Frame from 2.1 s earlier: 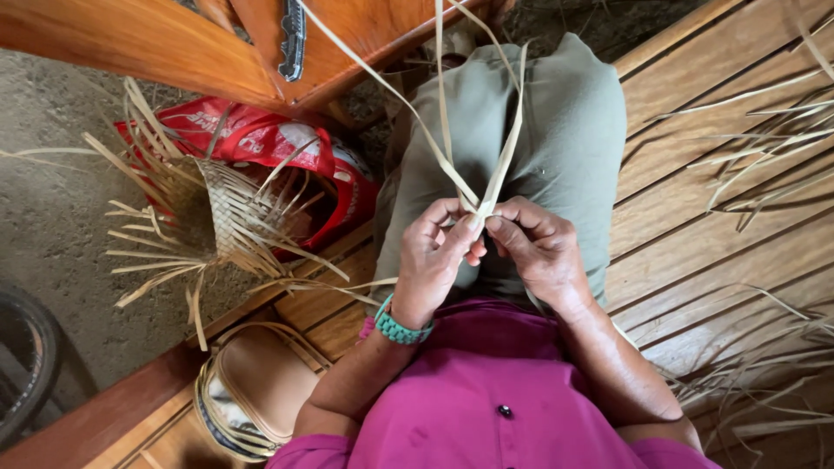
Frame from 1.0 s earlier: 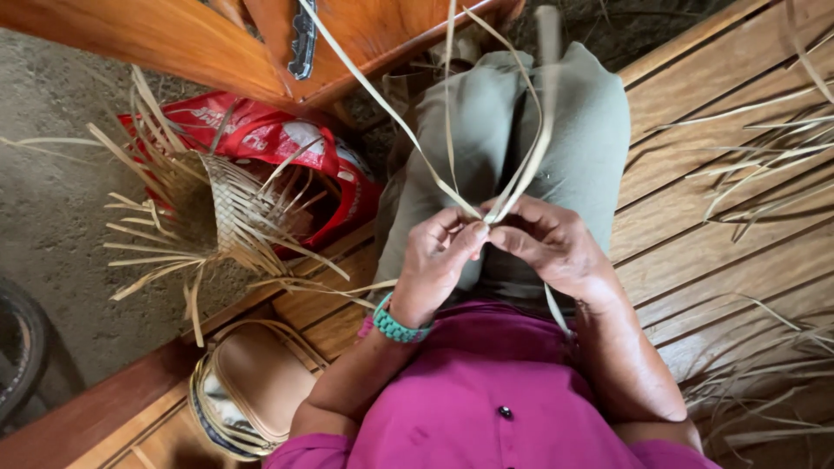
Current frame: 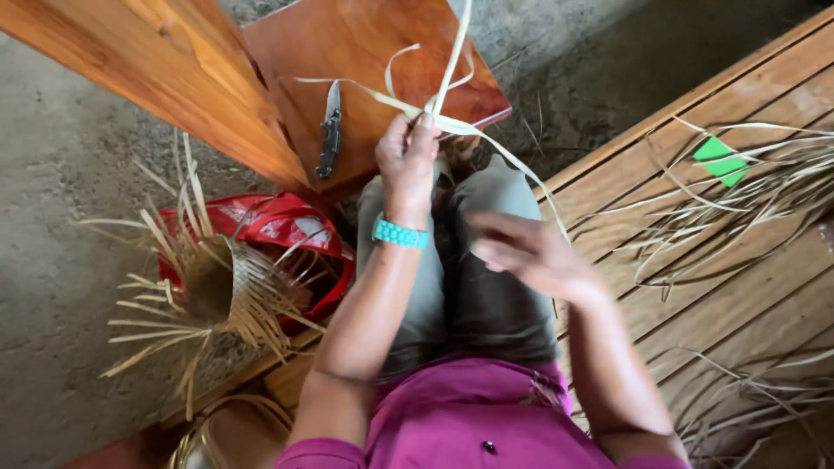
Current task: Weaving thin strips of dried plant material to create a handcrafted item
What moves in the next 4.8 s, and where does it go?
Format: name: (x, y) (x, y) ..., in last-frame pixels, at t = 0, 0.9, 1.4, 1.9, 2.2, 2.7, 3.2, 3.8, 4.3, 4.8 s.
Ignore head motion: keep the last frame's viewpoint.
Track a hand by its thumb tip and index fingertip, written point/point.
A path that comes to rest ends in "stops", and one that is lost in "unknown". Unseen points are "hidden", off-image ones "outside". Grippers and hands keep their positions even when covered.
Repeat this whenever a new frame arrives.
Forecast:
bunch of interwoven pale plant strips: (429, 119) (486, 114) (493, 105) (482, 111) (479, 111) (466, 100) (474, 110) (485, 123) stops
left hand: (427, 117)/(433, 127) (484, 110)/(481, 118) (492, 108)/(491, 111) (478, 108)/(482, 118) (477, 107)/(481, 120) (458, 105)/(463, 110) (468, 113)/(470, 115) (483, 121)/(485, 122) (487, 125)/(483, 120) (487, 127)/(484, 121)
right hand: (477, 249)/(465, 227) (496, 121)/(494, 123) (503, 110)/(499, 109) (497, 117)/(491, 114) (497, 115)/(489, 112) (505, 111)/(498, 109) (489, 116)/(492, 103) (491, 127)/(493, 129) (489, 126)/(490, 129) (492, 130)/(493, 136)

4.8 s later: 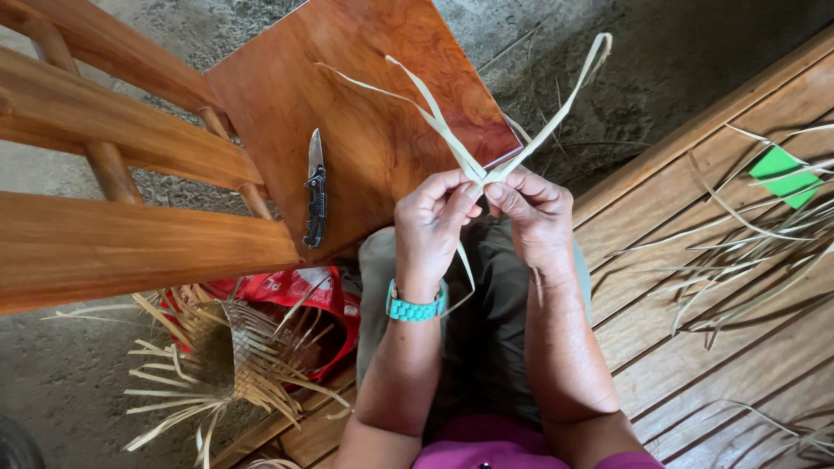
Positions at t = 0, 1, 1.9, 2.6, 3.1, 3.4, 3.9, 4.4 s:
bunch of interwoven pale plant strips: (481, 182) (556, 158) (514, 167) (488, 209) (461, 231) (458, 227) (465, 233) (454, 230)
left hand: (478, 187)/(475, 176) (424, 223)/(442, 208) outside/(398, 350) (464, 213)/(465, 193) (452, 231)/(457, 222) (451, 224)/(456, 213) (468, 230)/(466, 224) (453, 227)/(451, 219)
right hand: (486, 187)/(487, 192) (554, 164)/(551, 173) (514, 173)/(515, 182) (497, 215)/(495, 217) (464, 238)/(462, 236) (463, 238)/(463, 231) (464, 240)/(471, 235) (464, 239)/(464, 234)

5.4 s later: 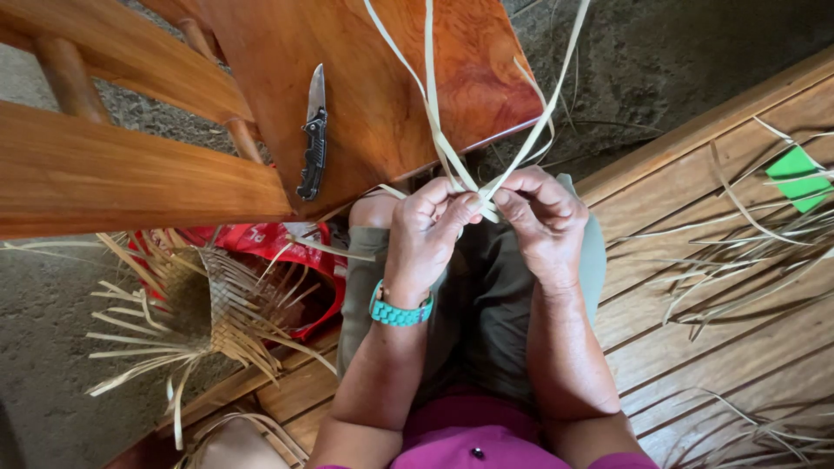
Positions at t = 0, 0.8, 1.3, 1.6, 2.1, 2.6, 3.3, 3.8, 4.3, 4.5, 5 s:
left hand: (478, 197)/(481, 196) (487, 203)/(486, 200) (481, 194)/(483, 197) (480, 197)/(481, 196) (485, 207)/(489, 200) (492, 202)/(490, 193) (491, 211)/(491, 191) (493, 210)/(490, 195) (487, 207)/(481, 198) (492, 206)/(480, 203) (498, 210)/(477, 209)

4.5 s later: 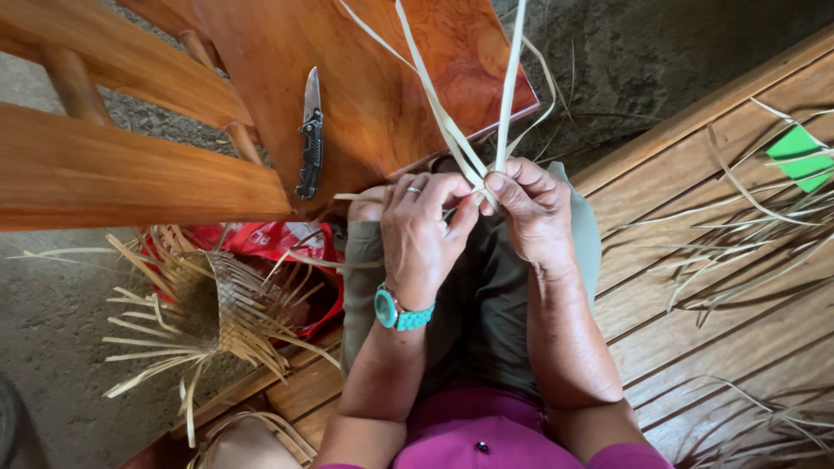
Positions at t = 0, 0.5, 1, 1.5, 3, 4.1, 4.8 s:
bunch of interwoven pale plant strips: (483, 189) (485, 190) (481, 186) (483, 190) (473, 192) (468, 184) (464, 174)
left hand: (479, 194)/(467, 190) (485, 197)/(464, 197) (469, 184)/(468, 175) (480, 186)/(476, 177) (460, 183)/(456, 173) (466, 189)/(459, 163) (454, 176)/(448, 153)
right hand: (487, 176)/(486, 184) (491, 177)/(490, 183) (487, 176)/(484, 182) (484, 181)/(478, 185) (475, 194)/(476, 200) (468, 188)/(473, 194) (473, 181)/(474, 185)

